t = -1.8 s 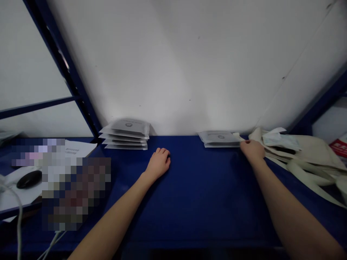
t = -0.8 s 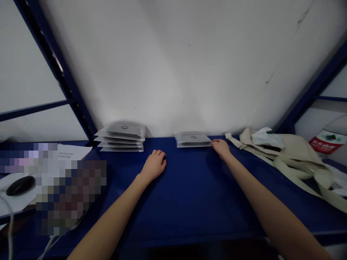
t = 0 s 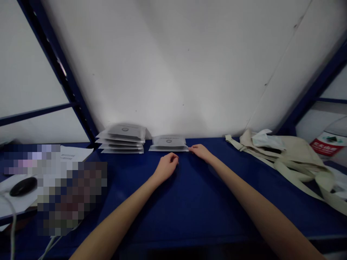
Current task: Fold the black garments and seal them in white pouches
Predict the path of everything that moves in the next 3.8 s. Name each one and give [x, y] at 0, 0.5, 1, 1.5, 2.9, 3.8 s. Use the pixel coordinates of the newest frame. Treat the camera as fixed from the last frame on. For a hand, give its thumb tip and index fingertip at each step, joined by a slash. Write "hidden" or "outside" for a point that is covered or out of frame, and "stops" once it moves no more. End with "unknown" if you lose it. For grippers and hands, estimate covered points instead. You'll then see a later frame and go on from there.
black garment: hidden hidden hidden [171, 147] [167, 147] [177, 153]
left hand: [176, 159]/[179, 160] [190, 148]/[195, 150] [161, 148]/[162, 149] [158, 150]/[155, 148] [163, 152]/[162, 142] [160, 152]/[161, 143]
right hand: [188, 149]/[190, 154] [188, 148]/[191, 154] [192, 144]/[192, 149] [188, 146]/[188, 148] [172, 154]/[168, 153] [180, 144]/[182, 142]

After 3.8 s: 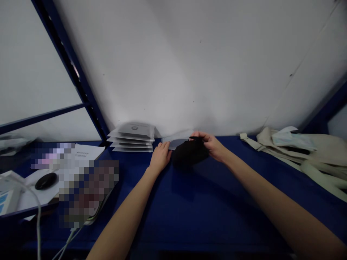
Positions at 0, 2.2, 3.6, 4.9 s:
black garment: [190, 153] [173, 167] [185, 163] [185, 163]
left hand: [170, 151]/[171, 143] [149, 161]/[148, 158] [149, 157]/[146, 153] [162, 146]/[163, 146]
right hand: [193, 143]/[195, 142] [199, 164]/[194, 161] [224, 152]/[228, 152] [199, 156]/[195, 148]

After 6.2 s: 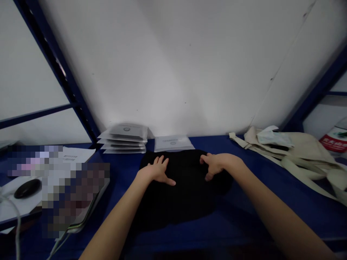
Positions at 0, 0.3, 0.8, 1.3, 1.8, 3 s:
left hand: [175, 186]/[168, 159] [175, 187]/[168, 158] [171, 185]/[165, 157] [171, 185]/[166, 158] [171, 184]/[166, 156] [138, 223]/[136, 203]
right hand: [208, 181]/[201, 166] [203, 179]/[196, 161] [210, 182]/[197, 160] [199, 192]/[200, 186] [202, 188]/[203, 183] [208, 213]/[202, 199]

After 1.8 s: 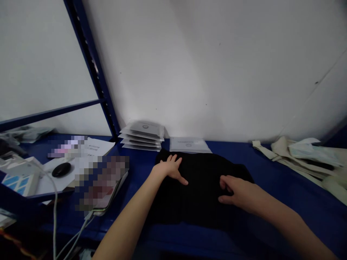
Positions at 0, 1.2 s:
left hand: [188, 187]/[182, 158] [155, 220]/[154, 200]
right hand: [223, 197]/[223, 192] [230, 225]/[223, 209]

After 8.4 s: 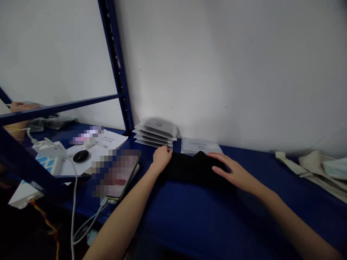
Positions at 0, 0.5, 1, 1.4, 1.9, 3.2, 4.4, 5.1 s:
black garment: [195, 170] [196, 171] [195, 170] [198, 171] [212, 174] [205, 173] [213, 174] [210, 166]
left hand: [171, 150]/[169, 153] [171, 151]/[168, 152] [170, 162]/[167, 160] [170, 165]/[164, 161] [209, 169]/[213, 163] [227, 200]/[227, 187] [200, 167]/[196, 163] [193, 157]/[191, 153]
right hand: [212, 167]/[207, 157] [209, 183]/[202, 170] [210, 183]/[203, 170] [223, 163]/[219, 161] [217, 173]/[220, 175] [215, 164]/[214, 169] [224, 176]/[227, 178] [221, 167]/[218, 163]

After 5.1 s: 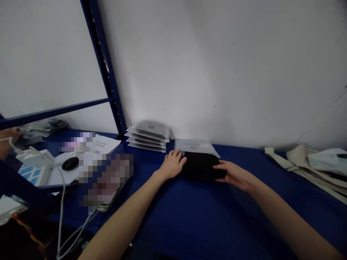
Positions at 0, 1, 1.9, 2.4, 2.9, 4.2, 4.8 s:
black garment: [202, 165] [199, 162] [198, 166] [202, 161] [196, 163] [201, 155] hidden
right hand: [212, 166]/[209, 162] [211, 166]/[205, 147] [207, 166]/[198, 154] [212, 161]/[207, 149] [202, 160]/[195, 152] [186, 154]/[183, 149] [187, 147]/[187, 141]

